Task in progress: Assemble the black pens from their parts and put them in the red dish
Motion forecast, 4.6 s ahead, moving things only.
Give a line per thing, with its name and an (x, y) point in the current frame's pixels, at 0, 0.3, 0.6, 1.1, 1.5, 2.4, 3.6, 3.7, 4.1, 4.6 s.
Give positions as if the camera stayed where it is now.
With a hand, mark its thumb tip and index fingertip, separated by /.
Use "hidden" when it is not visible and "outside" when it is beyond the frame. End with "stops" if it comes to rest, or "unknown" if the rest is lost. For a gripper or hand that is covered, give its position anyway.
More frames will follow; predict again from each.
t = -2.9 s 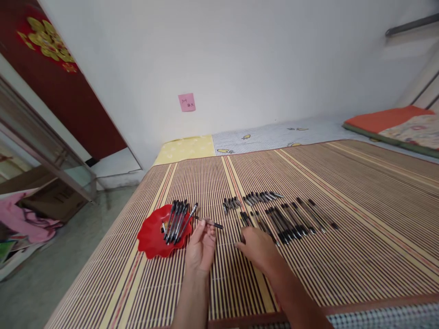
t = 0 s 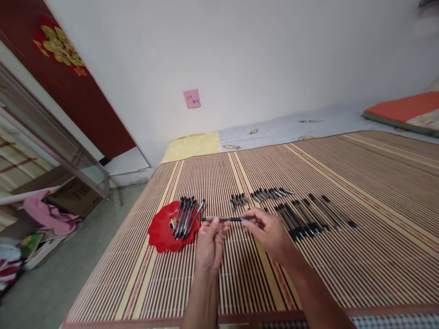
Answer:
clear pen barrel with black grip: (221, 219) (224, 219) (221, 217) (221, 218) (223, 219) (214, 217) (205, 217) stops
clear and black pen cap: (233, 205) (233, 205) (233, 205) (233, 205) (233, 205) (233, 205) (243, 214) stops
left hand: (220, 216)/(214, 219) (223, 219)/(220, 217) (218, 217)/(215, 216) (220, 218)/(217, 216) (222, 219)/(220, 216) (212, 214)/(210, 218) (202, 215)/(200, 218) stops
right hand: (244, 221)/(240, 220) (246, 215)/(247, 231) (245, 219)/(242, 215) (246, 215)/(244, 222) (244, 216)/(250, 231) (246, 217)/(244, 227) (240, 215)/(240, 209) stops

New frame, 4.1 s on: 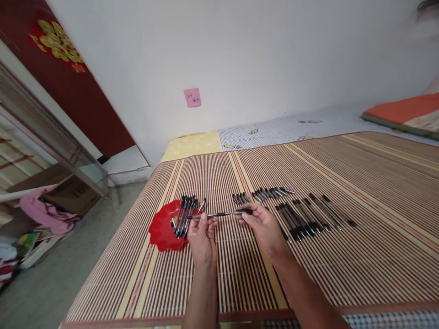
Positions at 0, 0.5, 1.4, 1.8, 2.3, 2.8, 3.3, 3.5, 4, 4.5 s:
clear pen barrel with black grip: (208, 216) (210, 216) (212, 216) (216, 215) (220, 216) (253, 220) (195, 207) (199, 212) hidden hidden
clear and black pen cap: (244, 211) (245, 212) (247, 212) (243, 214) (235, 217) hidden hidden hidden hidden hidden
left hand: (206, 213)/(204, 216) (208, 213)/(205, 216) (210, 213)/(207, 216) (217, 214)/(211, 215) (222, 215)/(219, 213) (249, 234)/(252, 231) (192, 222)/(193, 218) (194, 226)/(196, 224) (190, 224)/(190, 224) (172, 218)/(174, 218)
right hand: (241, 213)/(242, 208) (243, 214)/(242, 209) (245, 212)/(243, 208) (242, 214)/(240, 211) (241, 212)/(240, 223) (254, 205)/(263, 219) (255, 206)/(251, 213) (254, 206)/(252, 213) (253, 207)/(251, 213) (259, 203)/(257, 209)

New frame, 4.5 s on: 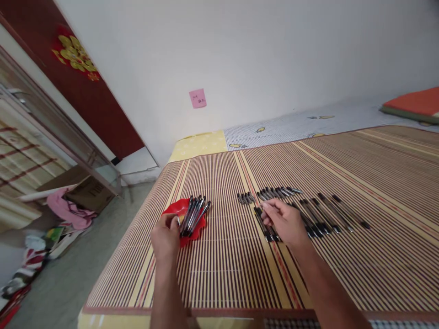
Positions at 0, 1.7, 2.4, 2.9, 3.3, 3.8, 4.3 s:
left hand: (177, 216)/(179, 216) (182, 220)/(184, 219) (184, 220)/(184, 219) (179, 214)/(179, 213) (182, 225)/(180, 226) (181, 229)/(180, 232) (184, 224)/(182, 227)

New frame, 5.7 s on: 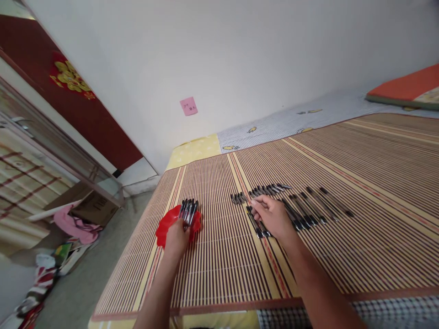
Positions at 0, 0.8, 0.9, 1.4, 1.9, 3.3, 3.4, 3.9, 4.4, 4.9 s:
clear pen barrel with black grip: (254, 222) (254, 222) (254, 222) (254, 222) (252, 221) (219, 222) (218, 222) (216, 221) (203, 217) (192, 217)
black pen refill: hidden hidden hidden hidden hidden hidden hidden (245, 226) (232, 204) (226, 213)
left hand: (188, 227)/(188, 226) (184, 235)/(184, 233) (184, 236)/(184, 233) (204, 214)/(201, 230) (213, 217)/(213, 228) (222, 221)/(223, 220) (220, 221)/(220, 218) (218, 220)/(219, 218) (204, 216)/(204, 216) (193, 217)/(193, 217)
right hand: (252, 200)/(251, 205) (252, 201)/(252, 205) (253, 200)/(252, 205) (272, 193)/(269, 190) (258, 222)/(257, 225) (247, 216)/(246, 218) (253, 220)/(252, 223) (254, 235)/(254, 236) (242, 213)/(244, 214) (241, 214)/(243, 215)

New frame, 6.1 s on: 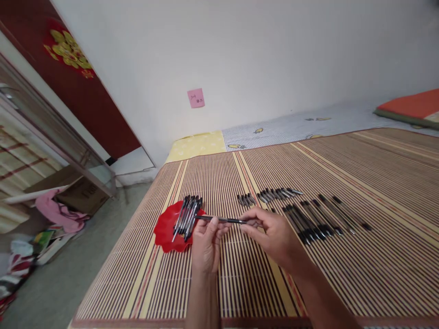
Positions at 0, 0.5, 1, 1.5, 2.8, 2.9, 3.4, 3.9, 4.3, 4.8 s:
clear pen barrel with black grip: (218, 219) (220, 218) (222, 219) (222, 219) (200, 216) (192, 216) (189, 215) (196, 216) (207, 215) (207, 217)
clear and black pen cap: (240, 200) (240, 200) (240, 200) (240, 200) (240, 200) (240, 200) (244, 208) (247, 217) (244, 210) (240, 212)
left hand: (218, 217)/(215, 218) (220, 218)/(216, 216) (223, 219)/(220, 215) (222, 219)/(220, 215) (204, 215)/(204, 211) (196, 214)/(196, 212) (197, 214)/(194, 210) (204, 214)/(201, 213) (213, 214)/(210, 213) (214, 215)/(210, 214)
right hand: (243, 224)/(240, 222) (247, 213)/(245, 224) (246, 215)/(249, 231) (245, 216)/(248, 231) (252, 225)/(257, 236) (261, 220)/(263, 227) (238, 201)/(238, 200) (245, 216)/(245, 214) (246, 209)/(245, 206) (242, 211)/(241, 207)

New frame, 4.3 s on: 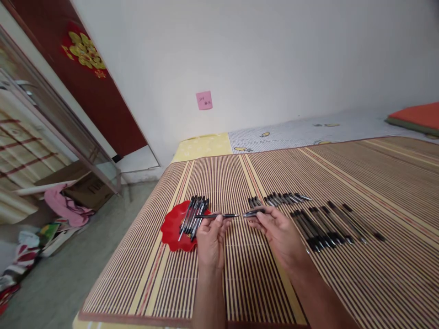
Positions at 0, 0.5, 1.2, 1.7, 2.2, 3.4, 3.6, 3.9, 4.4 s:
clear pen barrel with black grip: (217, 216) (216, 217) (227, 218) (247, 217) (215, 209) (211, 217) stops
clear and black pen cap: (254, 212) (250, 214) (247, 217) hidden hidden hidden hidden hidden hidden
clear pen barrel with black grip: hidden hidden hidden hidden hidden (270, 222) (270, 223) (268, 227) (251, 231)
left hand: (222, 215)/(218, 214) (224, 216)/(219, 215) (229, 218)/(226, 216) (232, 220)/(231, 217) (213, 224)/(214, 220) (232, 220)/(232, 218) (240, 223)/(242, 222) (245, 225)/(247, 225) (252, 227)/(249, 229)
right hand: (256, 211)/(255, 209) (253, 213)/(251, 210) (246, 218)/(245, 216) (262, 209)/(262, 210) (261, 210)/(256, 206) (278, 234)/(279, 236) (277, 234)/(278, 236) (273, 236)/(277, 242) (263, 231)/(266, 238)

